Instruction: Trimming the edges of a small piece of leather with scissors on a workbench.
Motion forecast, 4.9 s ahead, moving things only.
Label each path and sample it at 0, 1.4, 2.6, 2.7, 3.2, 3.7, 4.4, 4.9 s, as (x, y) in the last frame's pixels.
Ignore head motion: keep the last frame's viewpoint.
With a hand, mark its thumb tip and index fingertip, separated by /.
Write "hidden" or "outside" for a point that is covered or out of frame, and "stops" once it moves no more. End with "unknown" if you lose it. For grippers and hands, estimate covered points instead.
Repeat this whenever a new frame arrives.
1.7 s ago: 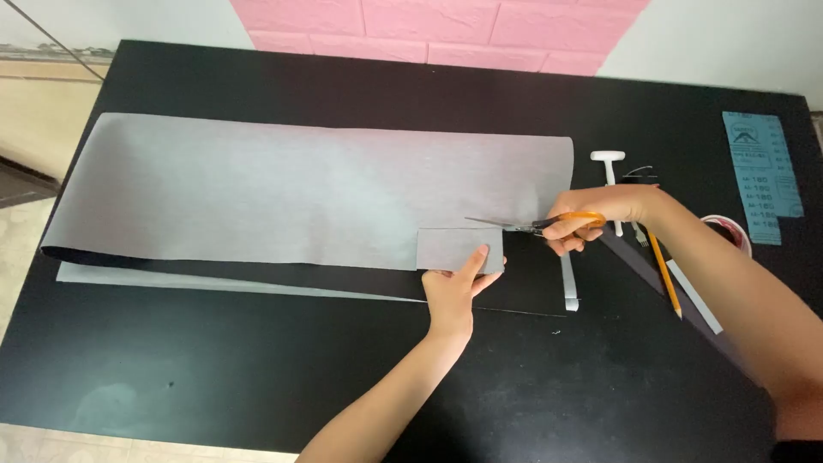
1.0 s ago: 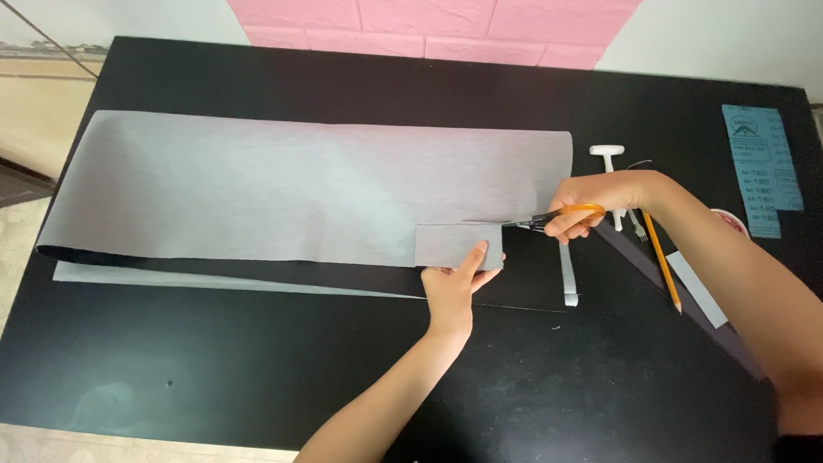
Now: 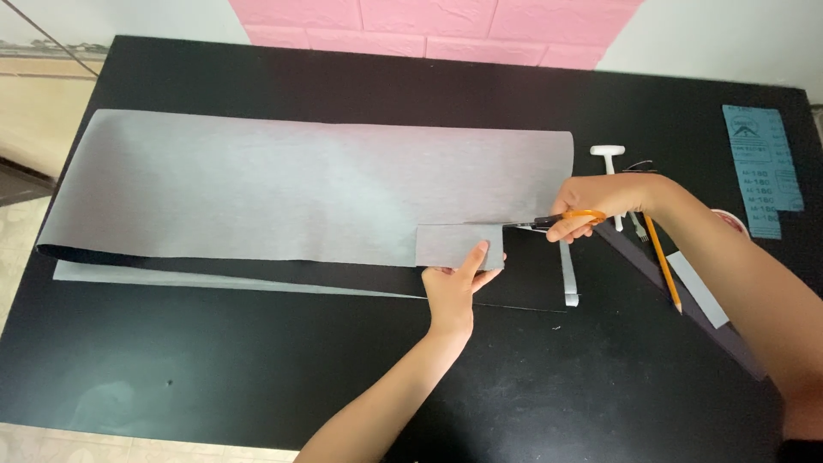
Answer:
orange-handled scissors: (541, 223) (539, 222) (523, 221) (521, 221) (519, 221) (519, 221) (518, 222) (510, 219)
left hand: (485, 253)/(469, 250) (484, 254)/(474, 250) (464, 232)/(464, 239) (465, 231)/(462, 237) (464, 232)/(466, 239) (466, 231)/(464, 239) (463, 230)/(466, 237) (451, 230)/(461, 236)
right hand: (543, 242)/(572, 242) (545, 246)/(577, 242) (523, 241)/(552, 240) (520, 241)/(549, 240) (521, 241)/(549, 240) (521, 241)/(552, 240) (521, 243)/(554, 240) (516, 239)/(546, 238)

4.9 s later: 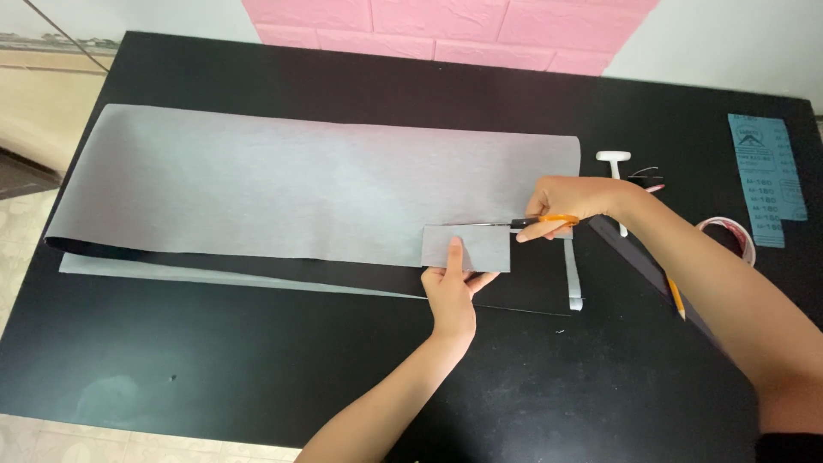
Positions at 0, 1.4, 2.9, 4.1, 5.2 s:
orange-handled scissors: (516, 223) (505, 223) (498, 224) (487, 224) (468, 220)
left hand: (457, 233)/(467, 239) (457, 232)/(471, 244) (458, 234)/(472, 243) (455, 237)/(473, 252) (453, 240)/(466, 276)
right hand: (521, 243)/(551, 242) (510, 245)/(536, 243) (502, 244)/(530, 242) (502, 243)/(519, 246) (476, 233)/(495, 239)

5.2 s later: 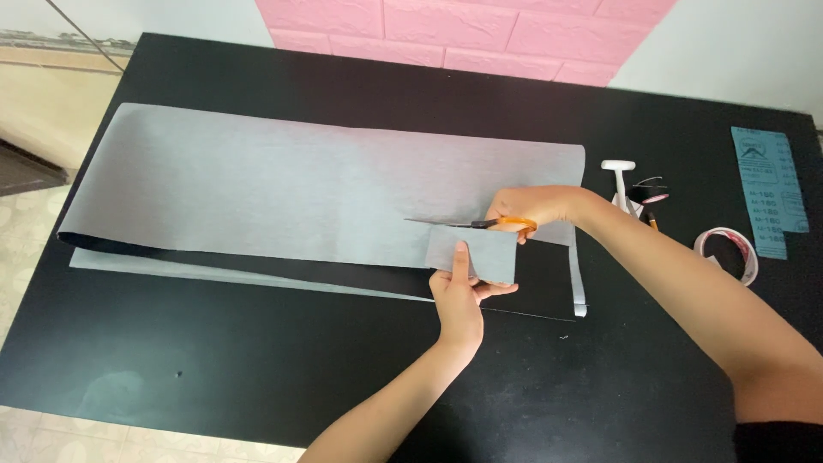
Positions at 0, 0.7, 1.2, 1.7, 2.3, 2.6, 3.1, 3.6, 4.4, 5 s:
orange-handled scissors: (476, 224) (495, 228) (553, 222) (526, 203) (502, 262) (466, 261) (450, 238) (450, 237) (543, 264) (538, 270)
small gray-backed leather rectangle: (472, 253) (470, 253) (474, 246) (476, 232) (408, 175) (427, 161) (449, 152) (452, 153) (423, 206) (476, 371)
left hand: (461, 242)/(475, 277) (461, 242)/(477, 268) (469, 244)/(490, 270) (435, 238)/(428, 234) (425, 203)/(411, 200) (441, 187)/(430, 193) (445, 179)/(433, 189) (448, 182)/(435, 189) (472, 225)/(453, 202) (493, 352)/(494, 375)
right hand: (484, 236)/(502, 244) (497, 256)/(516, 257) (534, 238)/(538, 258) (500, 225)/(515, 233) (495, 288)/(519, 288) (471, 293)/(498, 295) (450, 273)/(477, 271) (456, 270)/(475, 273) (548, 293)/(570, 285) (527, 378)/(490, 369)

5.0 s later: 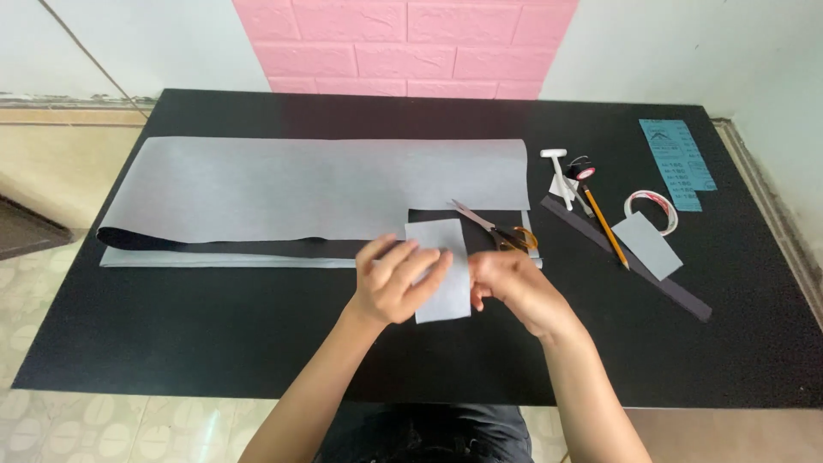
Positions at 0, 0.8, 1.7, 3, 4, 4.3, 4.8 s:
small gray-backed leather rectangle: (438, 270) (426, 281) hidden hidden hidden hidden hidden
small gray-backed leather rectangle: (647, 246) (647, 246) (443, 253) (443, 239) (429, 238) (407, 219) (399, 213)
left hand: (449, 254)/(450, 265) (408, 272)/(422, 271) (389, 231)/(441, 231) (435, 230)/(439, 241) (444, 240)/(439, 231) (429, 221)/(424, 224) (423, 211)/(417, 226)
right hand: (474, 264)/(452, 278) (639, 224)/(643, 225) (470, 272)/(460, 280) (464, 230)/(465, 241) (467, 227)/(464, 222) (513, 220)/(513, 225) (517, 258)/(525, 248)

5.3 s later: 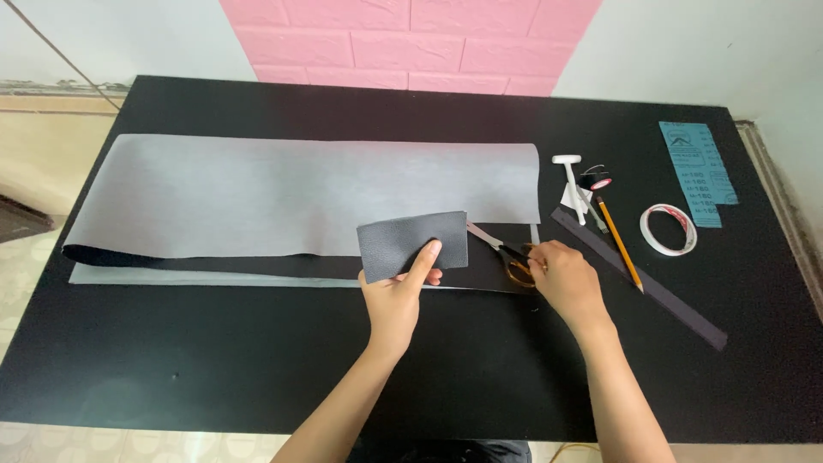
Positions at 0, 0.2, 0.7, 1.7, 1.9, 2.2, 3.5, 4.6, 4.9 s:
orange-handled scissors: (503, 248) (513, 251) (565, 251) (580, 241) (573, 238) (570, 233) (480, 295) (549, 255) (597, 252)
small gray-backed leather rectangle: hidden hidden hidden hidden hidden hidden hidden (373, 255) (440, 265)
small gray-backed leather rectangle: (413, 246) (408, 245) (456, 262) (472, 264) (463, 262) (448, 256) (411, 234) (436, 245) (505, 222)
left hand: (444, 248)/(433, 259) (440, 251)/(431, 263) (482, 272)/(474, 281) (446, 258)/(453, 249) (483, 278)/(480, 258) (484, 268)/(482, 271) (448, 248)/(437, 248) (471, 262)/(439, 228) (470, 274)/(455, 246)
right hand: (530, 265)/(534, 258) (541, 272)/(545, 265) (512, 275)/(512, 270) (509, 252)/(524, 254) (497, 252)/(514, 253) (512, 240)/(509, 267) (462, 324)/(476, 338) (491, 276)/(494, 275) (546, 246)/(551, 257)

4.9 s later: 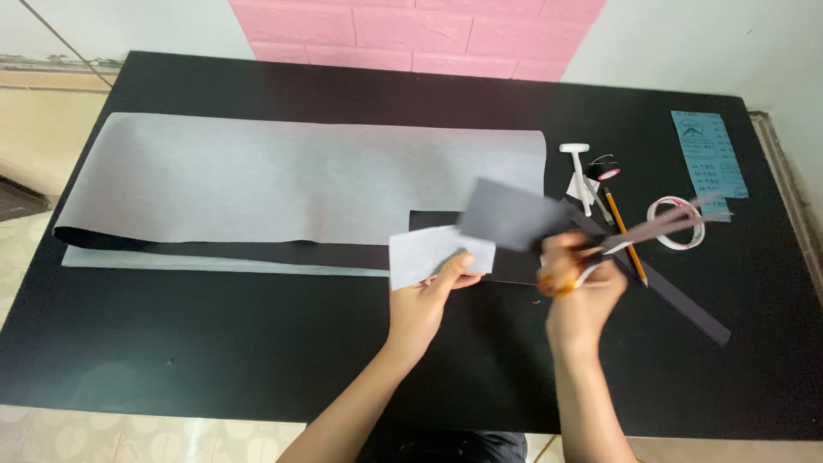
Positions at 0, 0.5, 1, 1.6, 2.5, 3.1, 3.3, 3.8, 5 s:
orange-handled scissors: (607, 247) (588, 236) (579, 233) (574, 232) (471, 301) (488, 280) (485, 278) (488, 283) (577, 233)
small gray-backed leather rectangle: (440, 256) (426, 244) (452, 257) (444, 264) (398, 240) (423, 258) (422, 258) (423, 259) (449, 258)
small gray-backed leather rectangle: (514, 216) (510, 236) stops
left hand: (471, 266)/(456, 237) (464, 252)/(440, 229) (495, 273)/(470, 243) (497, 275)/(477, 253) (445, 225)/(445, 220) (490, 255)/(441, 230) (489, 253)/(438, 227) (490, 256)/(437, 228) (509, 270)/(478, 235)
right hand: (550, 238)/(555, 250) (557, 237)/(557, 260) (507, 249)/(513, 248) (501, 241)/(508, 256) (453, 329)/(465, 338) (461, 303)/(472, 322) (460, 304)/(475, 325) (462, 310)/(468, 328) (496, 257)/(507, 257)

